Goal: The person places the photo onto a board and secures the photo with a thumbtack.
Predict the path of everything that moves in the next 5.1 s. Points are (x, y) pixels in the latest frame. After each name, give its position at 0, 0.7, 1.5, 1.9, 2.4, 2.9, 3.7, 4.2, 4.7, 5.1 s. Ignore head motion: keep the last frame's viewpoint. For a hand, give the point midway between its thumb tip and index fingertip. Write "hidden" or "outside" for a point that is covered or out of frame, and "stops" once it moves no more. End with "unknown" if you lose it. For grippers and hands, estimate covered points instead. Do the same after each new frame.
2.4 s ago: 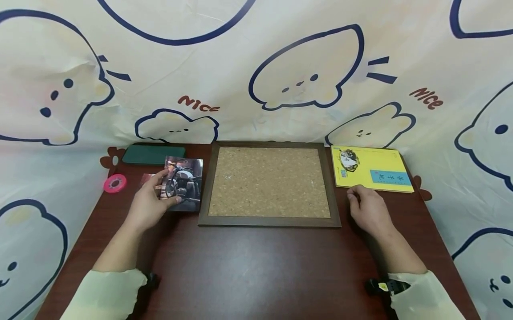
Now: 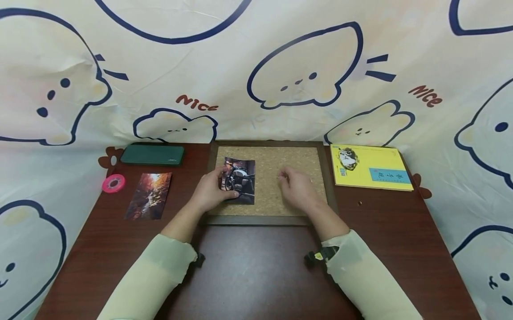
right hand: (274, 177) (258, 169) (244, 163) (243, 162) (238, 161) (236, 161) (236, 161) (237, 161) (236, 165) (236, 166)

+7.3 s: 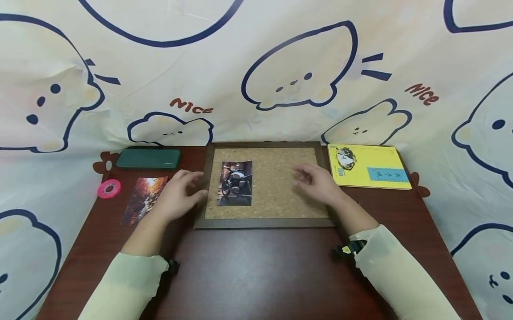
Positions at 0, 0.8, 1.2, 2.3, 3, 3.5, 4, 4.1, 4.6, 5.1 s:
autumn stream photo: (144, 197) (144, 197) (144, 197) (151, 198) (151, 196) (157, 193) (167, 188) (170, 187) (184, 181) (200, 178)
small metal thumbtack: (358, 203) (358, 203) (358, 203) (358, 203) (357, 203) (356, 203) (351, 198) (351, 197) (347, 192) (338, 187)
left hand: (200, 183) (172, 188) (156, 192) (139, 201) (137, 201) (142, 194) (147, 186) (148, 186) (162, 184) (179, 180)
right hand: (289, 176) (319, 190) (333, 195) (357, 205) (353, 204) (353, 204) (348, 200) (348, 200) (343, 194) (335, 190)

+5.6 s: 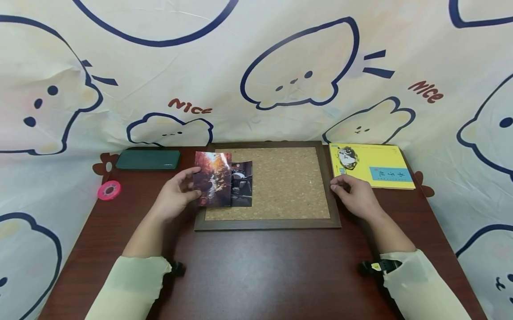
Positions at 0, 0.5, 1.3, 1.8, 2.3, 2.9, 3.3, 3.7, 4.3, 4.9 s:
autumn stream photo: (212, 180) (232, 178) (253, 181) (264, 182) (275, 183) stops
small metal thumbtack: (330, 184) (319, 180) (303, 174) (294, 171) (287, 168) (282, 162) (279, 162) stops
left hand: (196, 180) (215, 180) (238, 181) (249, 183) (260, 184) (265, 185) stops
right hand: (327, 185) (315, 181) (300, 175) (290, 171) (284, 168) (277, 162) stops

